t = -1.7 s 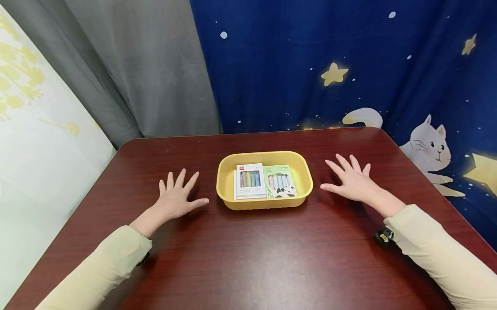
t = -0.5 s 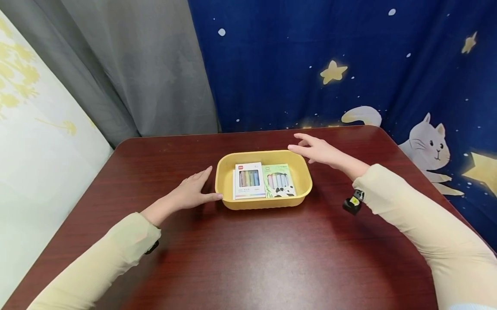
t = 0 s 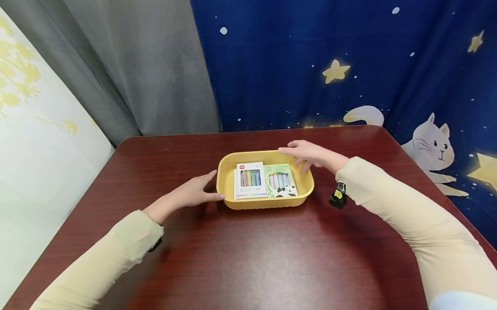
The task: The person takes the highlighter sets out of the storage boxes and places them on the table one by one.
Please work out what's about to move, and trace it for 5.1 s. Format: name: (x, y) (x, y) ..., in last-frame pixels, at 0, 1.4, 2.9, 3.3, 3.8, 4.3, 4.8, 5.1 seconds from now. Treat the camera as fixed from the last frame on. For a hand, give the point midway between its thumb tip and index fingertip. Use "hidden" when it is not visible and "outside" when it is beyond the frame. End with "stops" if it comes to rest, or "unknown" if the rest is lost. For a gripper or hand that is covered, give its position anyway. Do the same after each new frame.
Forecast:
green panda highlighter box: (280, 181) (280, 181) (271, 181) (270, 179) (271, 179) (273, 170) (264, 177) (257, 189)
right hand: (280, 147) (274, 159) (274, 162) (275, 165) (276, 165) (280, 157) (276, 166) (267, 179)

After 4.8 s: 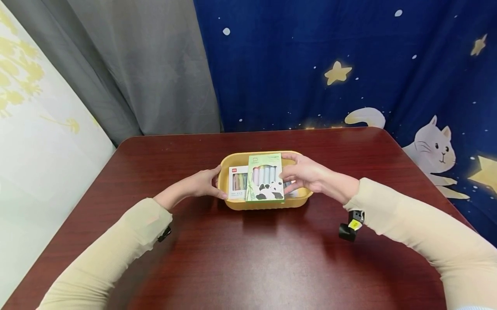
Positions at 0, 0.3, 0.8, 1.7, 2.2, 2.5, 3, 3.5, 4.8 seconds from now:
green panda highlighter box: (265, 177) (258, 189) (247, 209) (223, 238) (220, 242) stops
right hand: (277, 166) (267, 179) (257, 199) (233, 230) (231, 233) (231, 234) (235, 236) (238, 239) (247, 164)

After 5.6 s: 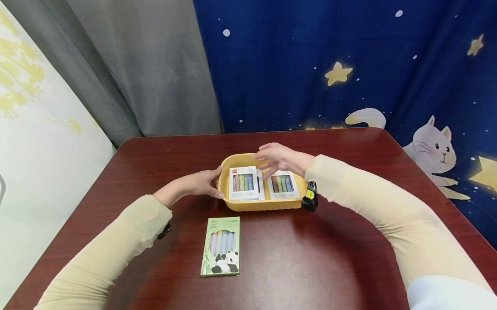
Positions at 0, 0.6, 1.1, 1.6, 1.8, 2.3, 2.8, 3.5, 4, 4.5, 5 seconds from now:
white highlighter box: (243, 183) (243, 183) (243, 183) (243, 184) (243, 183) (242, 182) (243, 181) (249, 175) (251, 177) (255, 187) (260, 203)
right hand: (252, 154) (250, 160) (245, 165) (242, 163) (246, 164) (246, 169) (247, 170) (255, 161) (259, 163) (264, 173) (269, 188)

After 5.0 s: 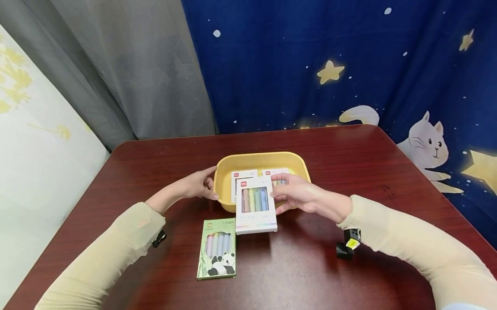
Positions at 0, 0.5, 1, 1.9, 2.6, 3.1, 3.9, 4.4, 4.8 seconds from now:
white highlighter box: (256, 204) (259, 227) (259, 241) (256, 244) (253, 245) stops
right hand: (264, 189) (268, 209) (268, 223) (265, 226) (262, 227) (264, 230) (264, 231) (263, 227) (258, 203)

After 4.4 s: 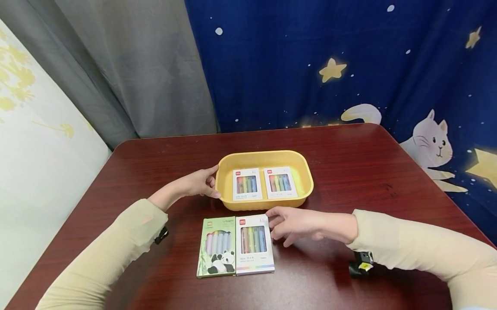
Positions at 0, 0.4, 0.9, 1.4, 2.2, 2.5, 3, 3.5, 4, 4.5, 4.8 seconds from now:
right hand: (265, 226) (260, 202) (256, 165) (254, 154) (251, 159) (247, 163) (242, 168) stops

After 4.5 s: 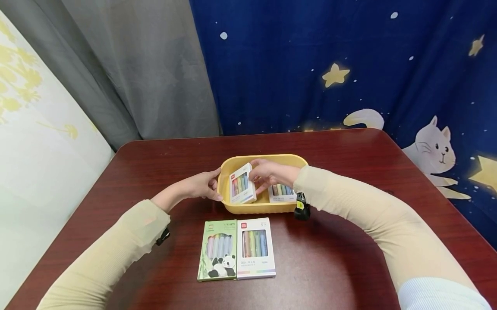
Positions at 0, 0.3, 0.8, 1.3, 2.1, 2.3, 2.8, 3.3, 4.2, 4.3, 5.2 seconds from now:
white highlighter box: (242, 183) (243, 182) (250, 176) (258, 168) (284, 171) (291, 175) (305, 193) (307, 216) (301, 240) (299, 241) (293, 243)
right hand: (245, 173) (247, 171) (255, 163) (267, 155) (293, 159) (301, 164) (313, 181) (313, 200) (308, 224) (306, 225) (299, 226)

